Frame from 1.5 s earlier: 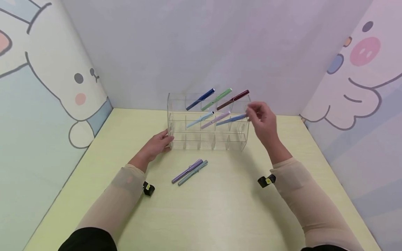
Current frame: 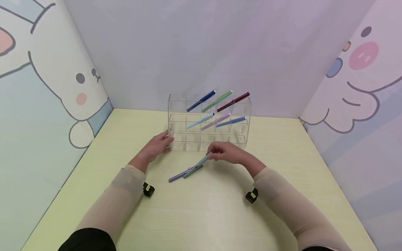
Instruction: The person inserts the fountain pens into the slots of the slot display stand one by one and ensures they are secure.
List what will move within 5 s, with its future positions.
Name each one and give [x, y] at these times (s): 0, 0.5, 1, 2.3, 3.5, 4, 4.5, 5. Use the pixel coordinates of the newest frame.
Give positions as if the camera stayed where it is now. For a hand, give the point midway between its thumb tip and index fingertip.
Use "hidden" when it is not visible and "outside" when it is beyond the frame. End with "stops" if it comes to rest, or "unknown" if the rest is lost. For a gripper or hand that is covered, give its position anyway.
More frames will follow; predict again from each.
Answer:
gray-green fountain pen: [198, 165] [207, 153] [213, 131] [200, 140] stops
purple fountain pen: [185, 173] [185, 173] [185, 173] [185, 173] [185, 173] [185, 172] [187, 170] [193, 165]
right hand: [208, 157] [215, 140] [226, 123] [208, 135] [199, 157] [198, 168] [199, 166] [201, 160]

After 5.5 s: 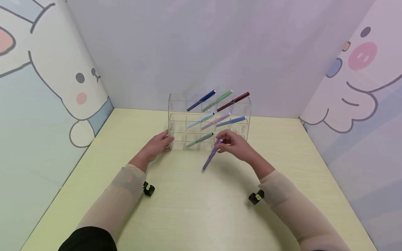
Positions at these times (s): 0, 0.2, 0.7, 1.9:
purple fountain pen: [212, 155] [221, 143] [227, 132] [215, 141]
right hand: [217, 143] [228, 132] [237, 124] [224, 137]

